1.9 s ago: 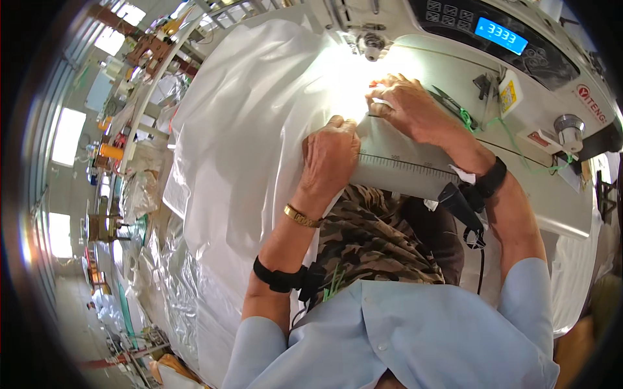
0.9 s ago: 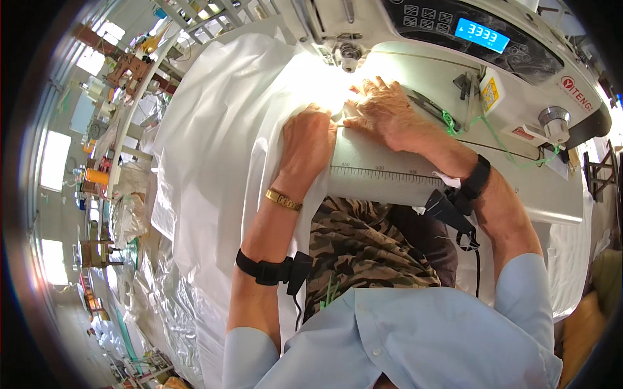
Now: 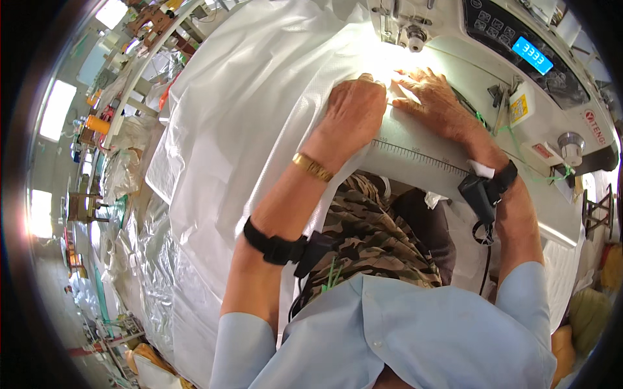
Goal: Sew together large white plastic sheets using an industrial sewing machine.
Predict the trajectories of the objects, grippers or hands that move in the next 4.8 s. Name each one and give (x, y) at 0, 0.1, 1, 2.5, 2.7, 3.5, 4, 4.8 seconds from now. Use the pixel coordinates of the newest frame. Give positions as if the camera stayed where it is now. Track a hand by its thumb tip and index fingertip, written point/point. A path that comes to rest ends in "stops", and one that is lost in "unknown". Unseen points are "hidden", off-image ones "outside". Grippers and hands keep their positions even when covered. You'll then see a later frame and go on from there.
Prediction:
large white plastic sheet: (253, 117) (256, 109) (285, 143) (219, 199) (178, 174) (286, 165) (310, 172) (305, 184)
left hand: (379, 99)/(372, 96) (378, 96)/(377, 88) (200, 145)/(198, 147) (98, 310)/(79, 305) unknown
right hand: (396, 103)/(396, 78) (400, 102)/(400, 76) (407, 91)/(407, 86) (292, 193)/(299, 178) (275, 190)/(279, 186) (340, 217)/(342, 225) (376, 212)/(371, 223) (338, 136)/(330, 137)

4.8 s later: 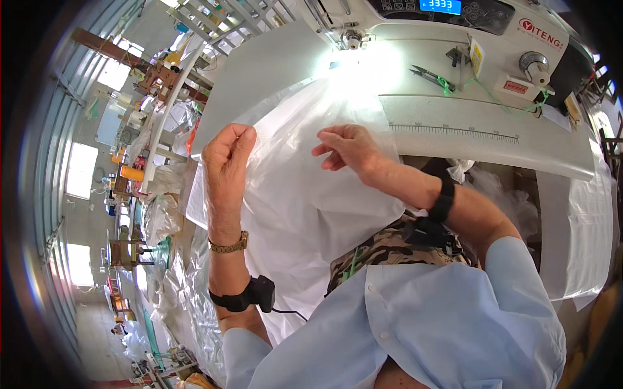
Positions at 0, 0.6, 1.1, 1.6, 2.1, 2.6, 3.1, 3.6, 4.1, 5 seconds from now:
large white plastic sheet: (302, 175) (312, 174) (307, 174) (313, 168) (313, 167) (312, 163) (313, 158) (304, 147) stops
left hand: (249, 131)/(253, 142) (299, 174)/(297, 178) (341, 201)/(344, 199) (338, 180)/(331, 199) (364, 192)/(361, 193) (363, 192)/(355, 198) (307, 104)/(301, 98) (348, 92)/(342, 88) (355, 83)/(346, 89) (355, 91)/(350, 99)
right hand: (322, 134)/(320, 139) (311, 183)/(310, 192) (345, 215)/(349, 207) (355, 217)/(354, 211) (372, 202)/(377, 202) (379, 210)/(374, 201) (366, 165)/(369, 158) (369, 165)/(371, 159) (369, 164)/(371, 158) (365, 166)/(361, 159)

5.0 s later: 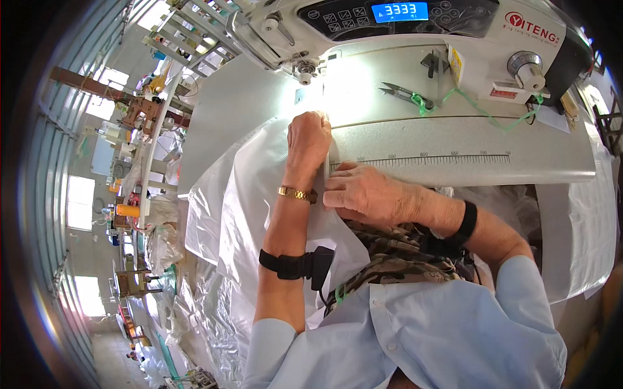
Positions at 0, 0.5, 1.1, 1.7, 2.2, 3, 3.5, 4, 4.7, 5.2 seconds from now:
large white plastic sheet: (273, 194) (278, 196) (277, 198) (281, 197) (275, 197) (278, 197) (275, 217) (289, 224) (278, 235) (285, 229)
left hand: (324, 119)/(320, 128) (320, 118)/(319, 113) (322, 120)/(322, 115) (324, 116)/(320, 107) (327, 118)/(320, 114) (322, 114)/(318, 106) (343, 203)/(332, 193) (337, 270)/(330, 270) (319, 257)/(321, 253) (334, 252)/(330, 259)
right hand: (338, 209)/(333, 203) (333, 108)/(330, 97) (327, 101)/(329, 95) (338, 104)/(332, 97) (339, 108)/(335, 104) (343, 113)/(344, 106) (379, 227)/(379, 204) (380, 255)/(381, 247) (331, 270)/(338, 263) (339, 289)/(328, 275)

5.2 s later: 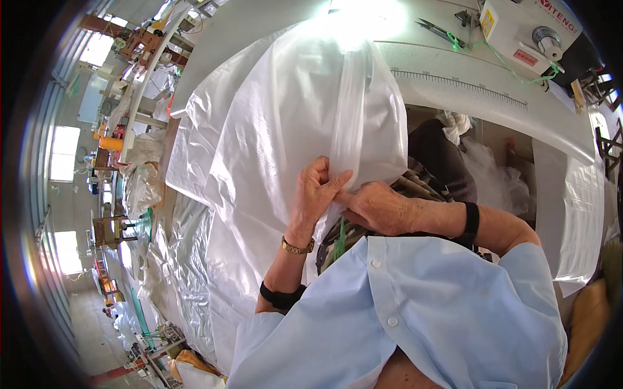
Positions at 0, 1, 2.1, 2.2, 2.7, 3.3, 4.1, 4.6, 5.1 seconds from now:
large white plastic sheet: (297, 136) (290, 138) (257, 104) (261, 104) (259, 126) (259, 135) (260, 138) (259, 135) (274, 122)
left hand: (348, 167)/(340, 177) (359, 166)/(354, 169) (277, 139)/(270, 142) (285, 152)/(280, 152) (320, 170)/(320, 168) (329, 159)/(316, 140) (319, 156)/(320, 134) (313, 150)/(318, 138) (335, 155)/(341, 143)
right hand: (346, 213)/(337, 195) (374, 192)/(380, 184) (237, 161)/(229, 157) (248, 167)/(241, 161) (335, 96)/(341, 87) (345, 100)/(341, 91) (347, 90)/(351, 74) (353, 61)/(359, 45) (350, 46)/(359, 31)

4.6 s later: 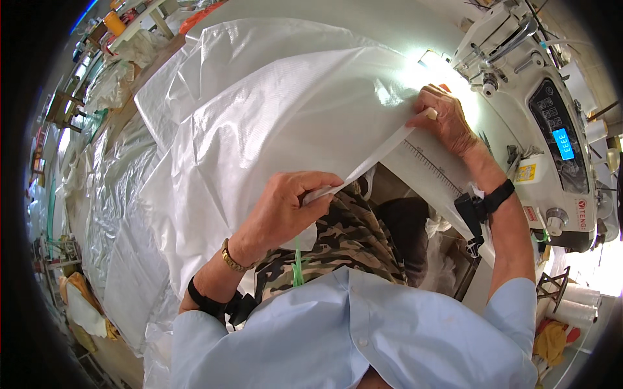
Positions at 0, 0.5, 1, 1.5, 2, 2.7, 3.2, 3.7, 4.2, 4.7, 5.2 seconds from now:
large white plastic sheet: (273, 136) (296, 133) (306, 117) (314, 90) (316, 97) (289, 117) (306, 133) (313, 130) (332, 137) (324, 146) (333, 145)
left hand: (325, 198)/(336, 186) (342, 211)/(355, 205) (366, 194)/(365, 191) (420, 135)/(427, 132) (414, 165)/(423, 128) (156, 154)/(150, 151) (294, 193)/(286, 178) (287, 178)/(278, 165) (245, 220)/(255, 211) (321, 201)/(318, 168) (345, 157)/(333, 154)
right hand: (407, 126)/(422, 115) (415, 109)/(431, 102) (414, 121)/(432, 108) (424, 121)/(434, 108) (432, 123)/(438, 106) (356, 200)/(358, 195) (380, 265)/(377, 253) (379, 261)/(374, 254) (402, 252)/(403, 243) (400, 241)/(407, 241) (404, 241)/(410, 247)

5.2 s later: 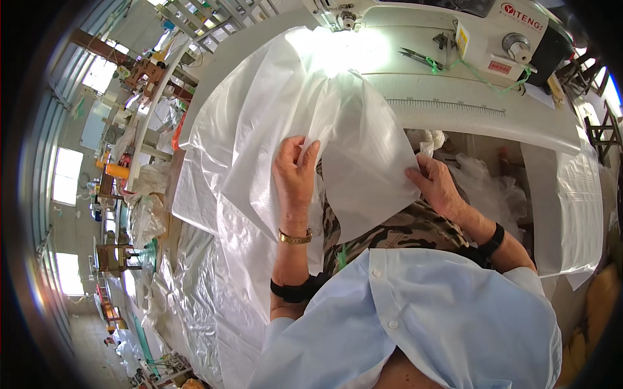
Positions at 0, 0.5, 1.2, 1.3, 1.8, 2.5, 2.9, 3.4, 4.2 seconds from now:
large white plastic sheet: (297, 141) (297, 144) (283, 149) (282, 148) (275, 153) (278, 151) (287, 136) (269, 112) (257, 176)
left hand: (310, 143)/(303, 147) (307, 134)/(311, 154) (323, 149)/(319, 152) (321, 147)/(317, 154) (325, 147)/(322, 147) (327, 146)/(328, 162) (267, 116)/(263, 122) (313, 154)/(304, 158) (320, 173)/(314, 166)
right hand: (408, 172)/(420, 174) (397, 174)/(413, 178) (371, 185)/(388, 182) (370, 186)/(388, 183) (349, 193)/(368, 190) (327, 205)/(332, 197) (319, 143)/(334, 121) (255, 182)/(258, 174) (336, 139)/(333, 132)

